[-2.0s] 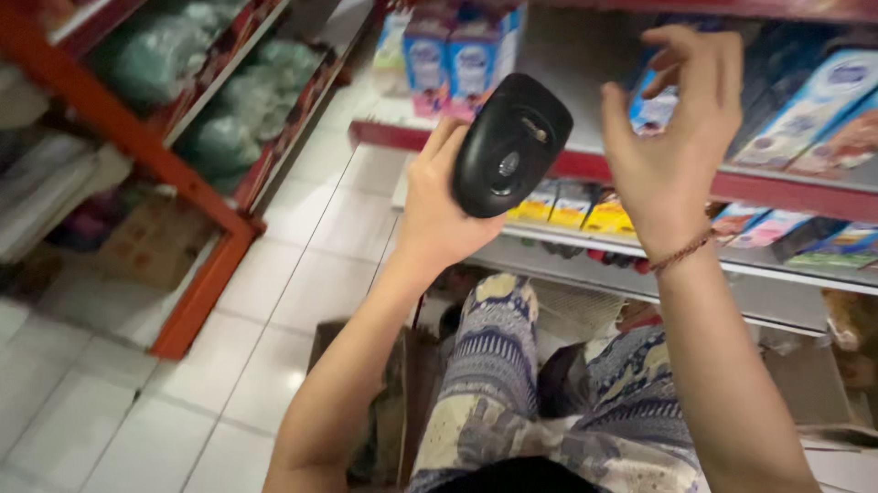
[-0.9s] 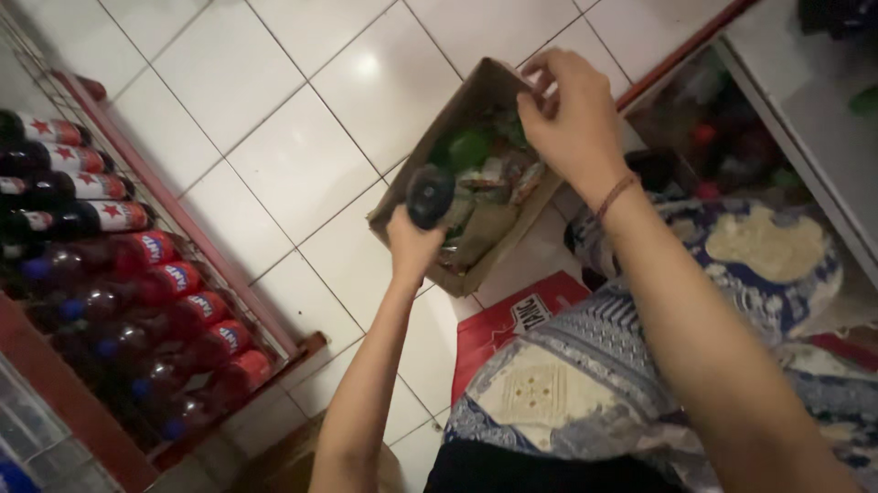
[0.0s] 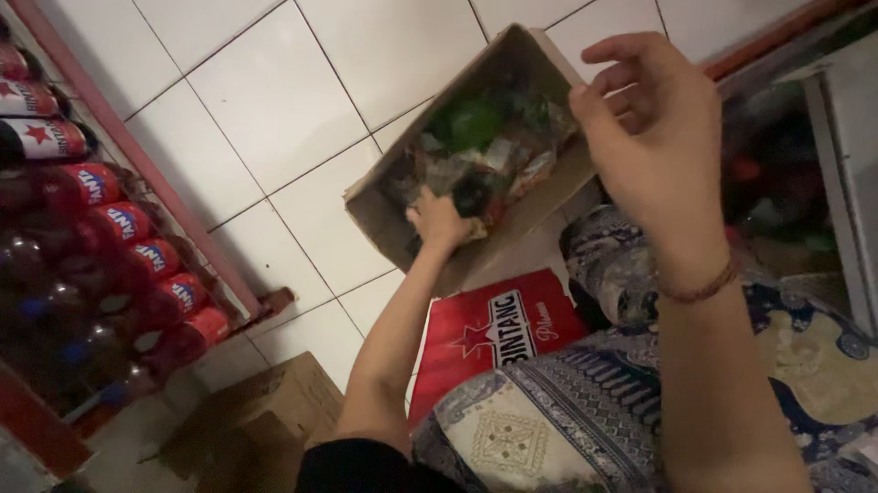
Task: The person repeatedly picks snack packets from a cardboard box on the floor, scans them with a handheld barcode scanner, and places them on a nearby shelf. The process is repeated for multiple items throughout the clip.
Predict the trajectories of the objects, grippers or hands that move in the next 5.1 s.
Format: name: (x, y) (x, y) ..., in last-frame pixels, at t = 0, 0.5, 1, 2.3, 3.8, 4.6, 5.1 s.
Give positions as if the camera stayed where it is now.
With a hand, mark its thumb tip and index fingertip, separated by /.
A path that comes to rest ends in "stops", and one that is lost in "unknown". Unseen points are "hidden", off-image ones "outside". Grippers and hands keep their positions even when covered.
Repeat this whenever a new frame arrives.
black handheld barcode scanner: (471, 199) (507, 198) (521, 171) (566, 110) stops
open cardboard box of snacks: (473, 162) (473, 162) (473, 162) (473, 162) (539, 104) (593, 73) (593, 73)
yellow and green mini jelly bag: (436, 178) (436, 210) (440, 203) (443, 157) (561, 58) stops
left hand: (475, 222)/(451, 199) (507, 226)/(487, 208) (523, 194)/(505, 177) (462, 181)/(463, 162) (408, 110)/(396, 94) (332, 209)/(342, 178) (278, 252)/(305, 184)
right hand: (583, 94)/(589, 71) (609, 81)/(613, 53) (618, 66)/(620, 37) (597, 71)/(599, 45) (623, 135)/(635, 113) (582, 220)/(594, 163) (581, 381)/(601, 302)

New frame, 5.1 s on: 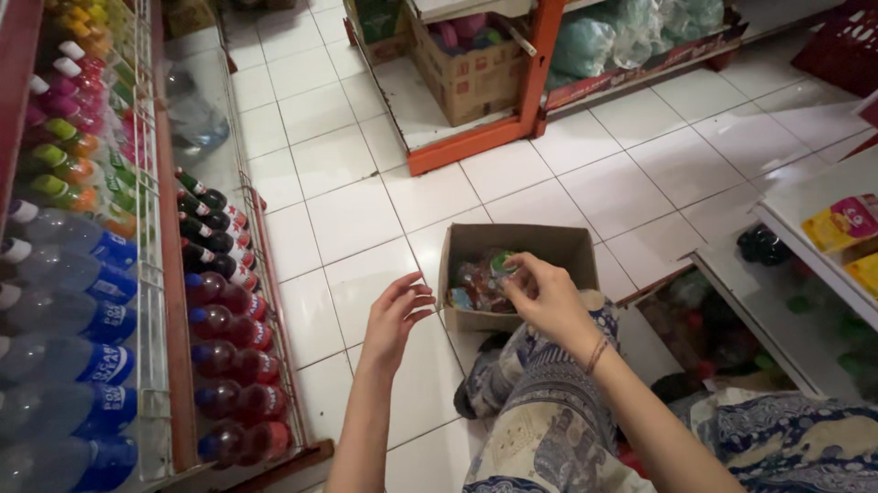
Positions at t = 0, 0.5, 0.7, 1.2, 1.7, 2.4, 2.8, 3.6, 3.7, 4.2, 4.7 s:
open cardboard box of snacks: (519, 274) (519, 274) (519, 274) (519, 274) (517, 271) (510, 300) (517, 289) (558, 288) (569, 293) (541, 347) (582, 476)
left hand: (412, 292)/(421, 274) (465, 296)/(473, 284) (486, 305)/(495, 293) (496, 270)/(501, 263) (503, 251)/(493, 233) (483, 257)/(482, 261) (473, 262)/(466, 265) (498, 235)/(492, 237) (508, 239)/(500, 240) (520, 274)/(513, 271) (608, 394)/(603, 391)
right hand: (507, 282)/(508, 265) (581, 298)/(582, 282) (611, 312)/(615, 298) (589, 299)/(592, 289) (531, 333)/(539, 349) (536, 350)/(536, 363) (543, 338)/(543, 349) (586, 362)/(586, 380) (590, 369)/(585, 382) (536, 431)/(527, 432) outside

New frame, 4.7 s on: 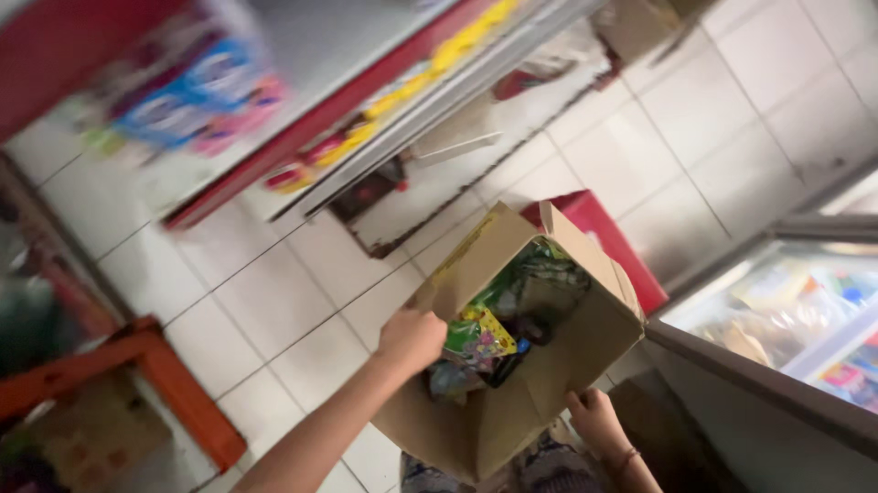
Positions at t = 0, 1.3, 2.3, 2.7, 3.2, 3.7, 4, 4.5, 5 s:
black handheld barcode scanner: (519, 346) (519, 346) (519, 346) (662, 209) (695, 176) (637, 173) (689, 180) (605, 198) (308, 481)
open cardboard box of snacks: (508, 340) (630, 264) (679, 183) (665, 177) (682, 186) stops
yellow and green mini jelly bag: (473, 338) (473, 338) (473, 338) (473, 338) (473, 338) (647, 178) (668, 161) (817, 64) (788, 416)
left hand: (432, 339)/(429, 342) (541, 226)/(521, 234) (645, 145)/(627, 140) (650, 232)/(638, 225) (690, 209)/(672, 182) (678, 231)/(647, 200) (736, 278)/(696, 198) (698, 269)/(659, 189) outside/(477, 389)
right hand: (568, 391)/(572, 406) (656, 307)/(670, 310) (703, 228)/(718, 228) (710, 228)/(724, 230) (743, 210)/(788, 206) (675, 175)/(688, 183) (694, 178)/(699, 163) outside outside

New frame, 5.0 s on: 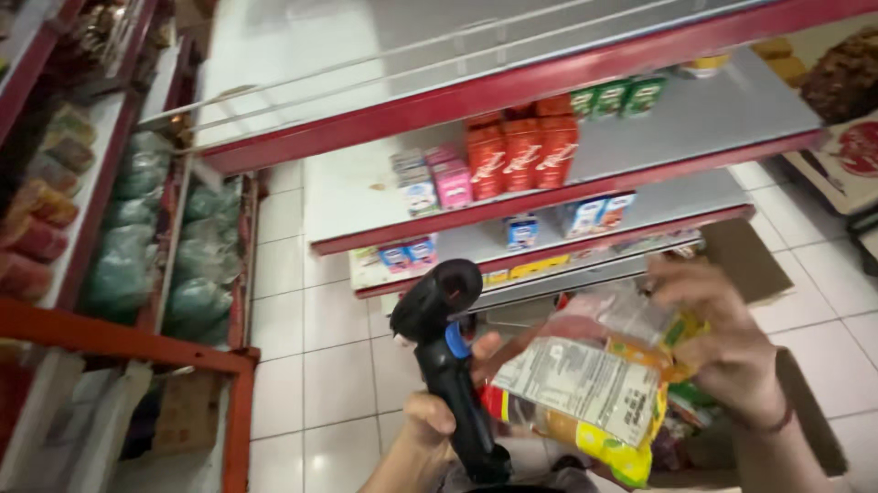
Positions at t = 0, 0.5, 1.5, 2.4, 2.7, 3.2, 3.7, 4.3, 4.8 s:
black handheld barcode scanner: (442, 336) (247, 379) (331, 389) (376, 336) (352, 320) (287, 310) (207, 197) (169, 89) (174, 94)
yellow and green mini jelly bag: (597, 377) (396, 299) (421, 214) (435, 192) (395, 214) (351, 199) (329, 81) (268, 7) (265, 32)
left hand: (447, 424)/(502, 331) (277, 361)/(316, 300) (299, 423)/(307, 371) (354, 311)/(354, 263) (358, 312)/(300, 224) (303, 282)/(288, 238) (210, 238)/(191, 161) (186, 151)/(117, 34) (189, 143)/(176, 97)
right hand: (652, 373)/(668, 364) (468, 303)/(456, 270) (435, 254)/(443, 205) (451, 242)/(459, 207) (430, 259)/(434, 237) (376, 221)/(399, 147) (303, 94)/outside (285, 30)/outside (287, 45)/(263, 12)

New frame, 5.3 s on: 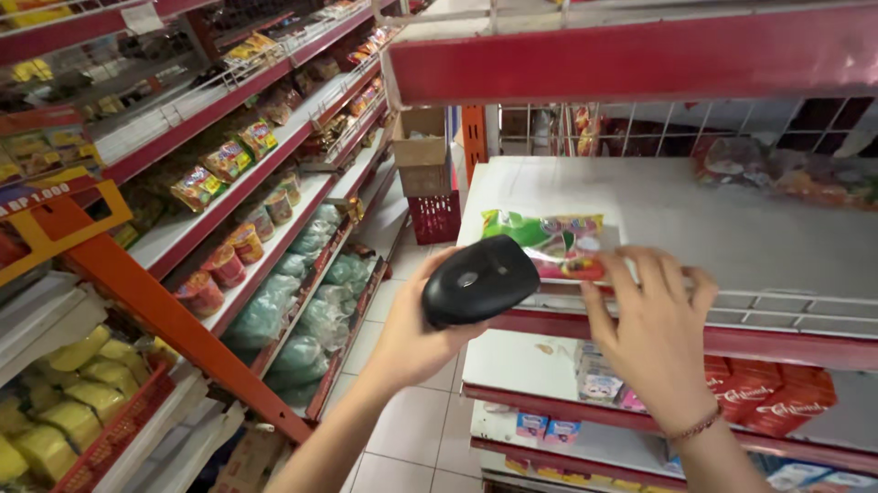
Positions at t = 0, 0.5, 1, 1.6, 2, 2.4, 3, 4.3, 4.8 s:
black handheld barcode scanner: (479, 283) (471, 426) outside outside outside outside outside outside outside
left hand: (482, 327)/(472, 263) (491, 469)/(482, 411) outside outside outside outside outside outside outside
right hand: (587, 287)/(604, 258) (602, 424)/(607, 391) outside outside outside outside outside outside outside

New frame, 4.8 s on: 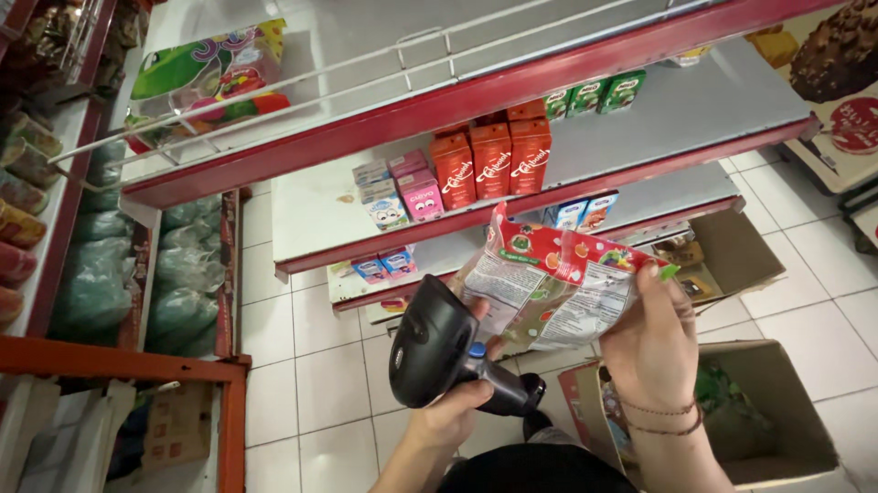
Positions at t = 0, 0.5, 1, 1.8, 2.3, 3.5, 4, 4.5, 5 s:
black handheld barcode scanner: (442, 348) (441, 349) (626, 397) (549, 386) (311, 384) (114, 204) (95, 182) (228, 269) (446, 346)
red and orange mini jelly bag: (560, 285) (570, 259) (634, 231) (547, 257) (417, 278) (179, 87) (159, 77) stops
left hand: (483, 395)/(461, 308) (498, 391)/(453, 287) (622, 450)/(606, 358) (538, 357)/(488, 293) (359, 340)/(322, 301) (137, 232)/(99, 140) (129, 224)/(87, 162) (216, 259)/(208, 220) (446, 373)/(446, 338)
right hand: (650, 273)/(637, 265) (616, 283)/(608, 243) (703, 250)/(676, 223) (577, 340)/(554, 294) (440, 298)/(444, 232) (236, 99)/(211, 59) (215, 101)/(202, 66) (270, 153)/(264, 115) (494, 283)/(497, 262)

